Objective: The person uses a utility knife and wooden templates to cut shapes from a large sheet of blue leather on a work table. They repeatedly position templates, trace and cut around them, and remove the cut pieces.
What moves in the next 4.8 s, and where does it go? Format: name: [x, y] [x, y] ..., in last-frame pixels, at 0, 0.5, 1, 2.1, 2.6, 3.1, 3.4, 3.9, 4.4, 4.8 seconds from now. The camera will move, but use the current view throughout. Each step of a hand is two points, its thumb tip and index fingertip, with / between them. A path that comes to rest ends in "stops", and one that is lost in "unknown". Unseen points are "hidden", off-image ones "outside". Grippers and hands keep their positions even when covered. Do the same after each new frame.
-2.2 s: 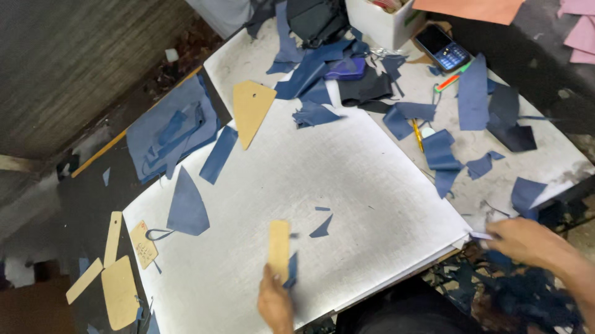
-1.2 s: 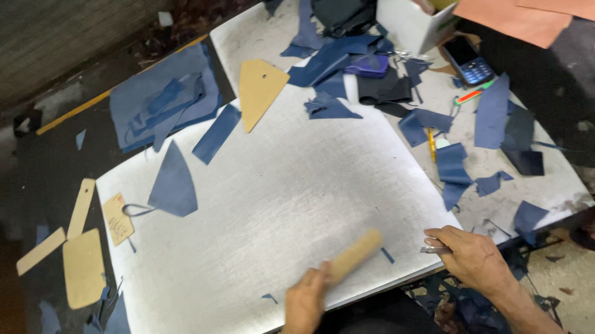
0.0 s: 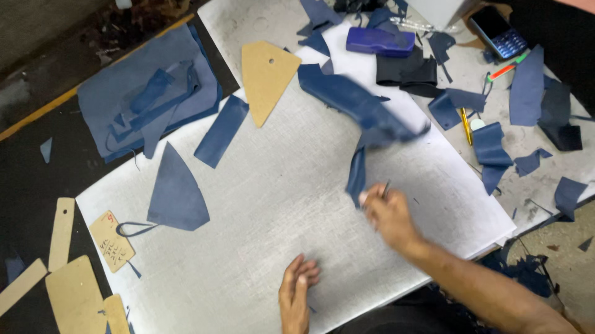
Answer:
metal utility knife: [381, 193] [388, 181] [327, 143] [362, 287] [371, 259] [377, 239] [381, 235] [384, 234] [368, 203] [343, 201]
large jagged blue leather piece: [358, 102] [333, 171] [323, 194] [307, 298] [149, 207] [297, 249] [300, 254] [312, 245] [302, 265] [302, 265]
left hand: [300, 272]/[302, 255] [322, 247]/[303, 240] [320, 267]/[315, 270] [296, 305]/[301, 283] [108, 225]/[114, 214] outside/[261, 310] [279, 326]/[271, 331] [331, 260]/[289, 238] [356, 273]/[330, 233] [282, 294]/[251, 274]
right hand: [363, 201]/[371, 211] [382, 183]/[374, 173] [333, 146]/[331, 139] [350, 299]/[353, 306] [358, 162]/[360, 174] [365, 246]/[371, 253] [366, 243]/[375, 248] [372, 244]/[379, 248] [356, 212]/[369, 209] [339, 208]/[349, 204]

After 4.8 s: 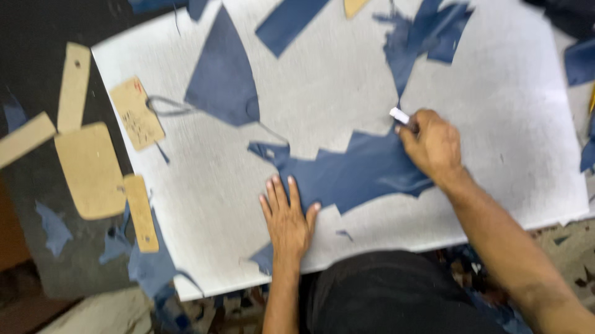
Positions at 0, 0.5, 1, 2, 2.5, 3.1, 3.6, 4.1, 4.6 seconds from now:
metal utility knife: [406, 121] outside [499, 72] [428, 183] [438, 98] [431, 155] [408, 168] [418, 175] [413, 170]
kite-shaped wooden template with hole: [355, 6] outside [367, 48] [370, 192] [392, 48] hidden hidden hidden hidden
large jagged blue leather piece: [353, 172] [353, 172] [353, 172] [353, 172] [353, 172] [318, 183] [315, 183] [337, 180] [297, 201]
left hand: [318, 207]/[287, 183] [316, 217]/[285, 189] [307, 223]/[281, 193] [298, 227]/[289, 206] [296, 251]/[274, 239] [275, 259]/[275, 253] [281, 243]/[266, 242] [273, 238]/[265, 239] [365, 194]/[334, 155]
right hand: [399, 128]/[413, 125] [383, 4]/outside [524, 39]/[526, 42] [407, 193]/[404, 187] [434, 61]/[427, 65] [409, 168]/[438, 164] [398, 178]/[418, 178] [404, 181]/[417, 185] [409, 181]/[423, 180]

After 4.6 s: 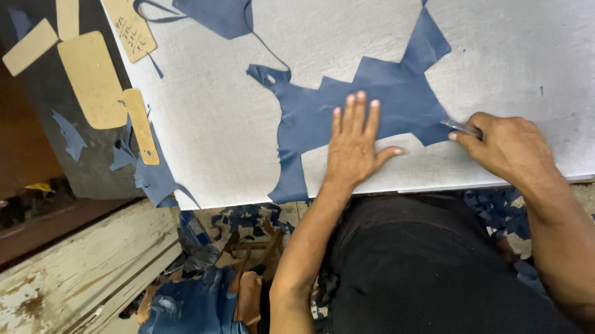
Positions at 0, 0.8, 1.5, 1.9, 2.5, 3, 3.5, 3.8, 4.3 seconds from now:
narrow rounded wooden template with hole: [140, 126] [140, 126] [250, 137] [373, 153] [372, 158] [360, 155] [360, 152] [367, 131] [379, 110]
metal utility knife: [463, 129] [392, 174] [410, 186] [425, 169] [426, 180] [427, 174] [421, 170] [416, 155] [423, 152]
left hand: [400, 152]/[370, 104] [285, 152]/[272, 130] [252, 161]/[240, 150] [344, 176]/[334, 155] [327, 181]/[325, 168] [322, 181]/[324, 172] [332, 181]/[328, 168] [335, 164]/[324, 146] [332, 160]/[326, 142]
right hand: [455, 141]/[473, 142] [397, 179]/[401, 172] [409, 189]/[416, 185] [433, 176]/[429, 155] [422, 169]/[424, 155] [418, 168]/[423, 147] [418, 164]/[418, 144] [421, 160]/[419, 131] [424, 149]/[425, 128]

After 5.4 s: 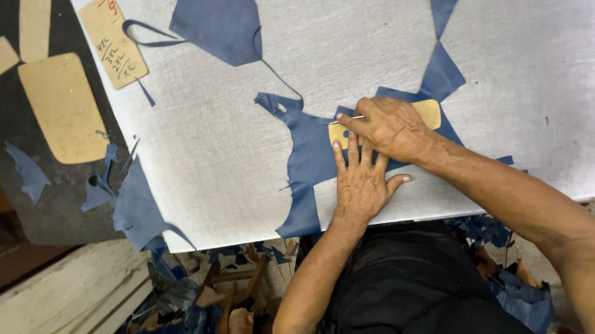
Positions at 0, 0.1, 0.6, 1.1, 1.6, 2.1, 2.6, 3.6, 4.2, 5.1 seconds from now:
narrow rounded wooden template with hole: [384, 124] [384, 124] [384, 124] [384, 124] [384, 124] [384, 124] [384, 124] [354, 140] [369, 135] [374, 124]
metal utility knife: [356, 118] [352, 116] [452, 100] [397, 121] [372, 180] [316, 165] [311, 167] [403, 160] [408, 161] [346, 154]
left hand: [411, 178]/[386, 137] [412, 176]/[387, 137] [394, 177]/[368, 136] [385, 165]/[381, 126] [356, 131]/[364, 122] [343, 129]/[374, 122] [344, 125]/[375, 120] [322, 165]/[318, 149] [324, 162]/[321, 148] [336, 134]/[369, 117]
right hand: [364, 128]/[346, 116] [362, 127]/[342, 116] [466, 114]/[446, 100] [405, 142]/[402, 120] [373, 185]/[371, 166] [316, 171]/[317, 163] [311, 171]/[311, 162] [411, 163]/[409, 142] [412, 164]/[412, 141] [365, 164]/[351, 153]

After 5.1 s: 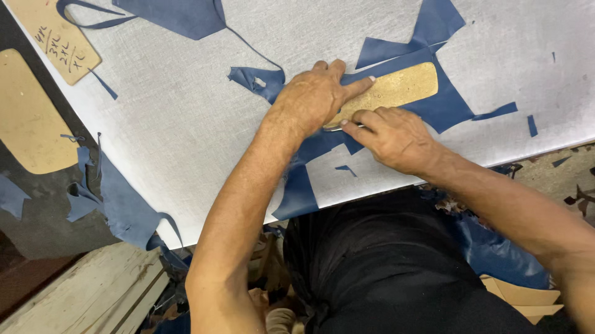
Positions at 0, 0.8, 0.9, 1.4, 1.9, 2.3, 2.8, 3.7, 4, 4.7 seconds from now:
narrow rounded wooden template with hole: [379, 95] [379, 95] [379, 95] [379, 95] [246, 42] [248, 69] [248, 69] [220, 52] [218, 67] [218, 67]
metal utility knife: [348, 127] [443, 87] [468, 76] [430, 67] [431, 60] [450, 8] outside [493, 23] [463, 74] [312, 127]
large jagged blue leather piece: [353, 130] [353, 130] [353, 130] [353, 130] [353, 130] [353, 130] [353, 130] [353, 130] [353, 130] [263, 157]
rectangular blue leather strip: hidden hidden hidden hidden [367, 88] [374, 61] outside hidden hidden hidden
left hand: [334, 106]/[370, 83] [308, 112]/[357, 94] [314, 111]/[358, 91] [342, 105]/[395, 75] [285, 83]/[285, 57] [341, 77]/[338, 67] outside [192, 58]/[170, 34] [246, 159]/[242, 150] [274, 210]/[267, 217]
right hand: [369, 136]/[353, 125] [436, 98]/[411, 91] [481, 80]/[456, 73] [435, 92]/[436, 73] [423, 78]/[443, 67] [424, 17]/[432, 12] outside [474, 29]/[483, 24] [453, 81]/[465, 68] [310, 134]/[314, 109]

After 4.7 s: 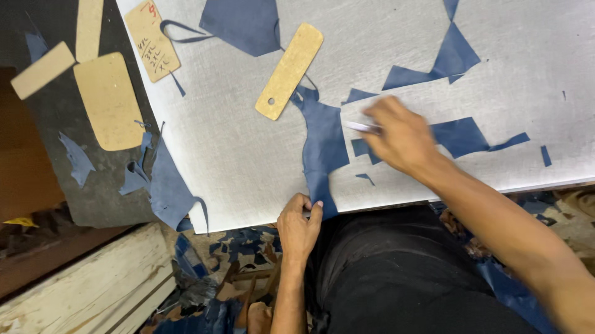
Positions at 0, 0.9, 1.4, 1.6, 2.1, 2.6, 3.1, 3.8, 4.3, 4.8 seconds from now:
narrow rounded wooden template with hole: [289, 71] [289, 71] [289, 71] [312, 86] [338, 99] [329, 157] [326, 150] stops
metal utility knife: [366, 128] [464, 133] [439, 126] [437, 127] [451, 118] [447, 117] [320, 149] [396, 126] [376, 133] [390, 185]
large jagged blue leather piece: [324, 147] [385, 167] [369, 143] [371, 141] [384, 141] [368, 143] stops
left hand: [321, 202]/[313, 207] [316, 181]/[315, 177] [290, 131]/[276, 113] [300, 116]/[288, 93] [304, 123]/[310, 117] [363, 195]/[336, 164] [369, 196]/[336, 163] [365, 193]/[333, 161] [370, 186]/[352, 151] [338, 158]/[351, 141]
right hand: [363, 134]/[370, 114] [444, 136]/[451, 127] [421, 125]/[435, 131] [426, 124]/[439, 126] [433, 123]/[438, 128] [440, 126]/[433, 117] [331, 156]/[312, 148] [411, 132]/[399, 121] [383, 147]/[378, 130] [392, 194]/[388, 180]

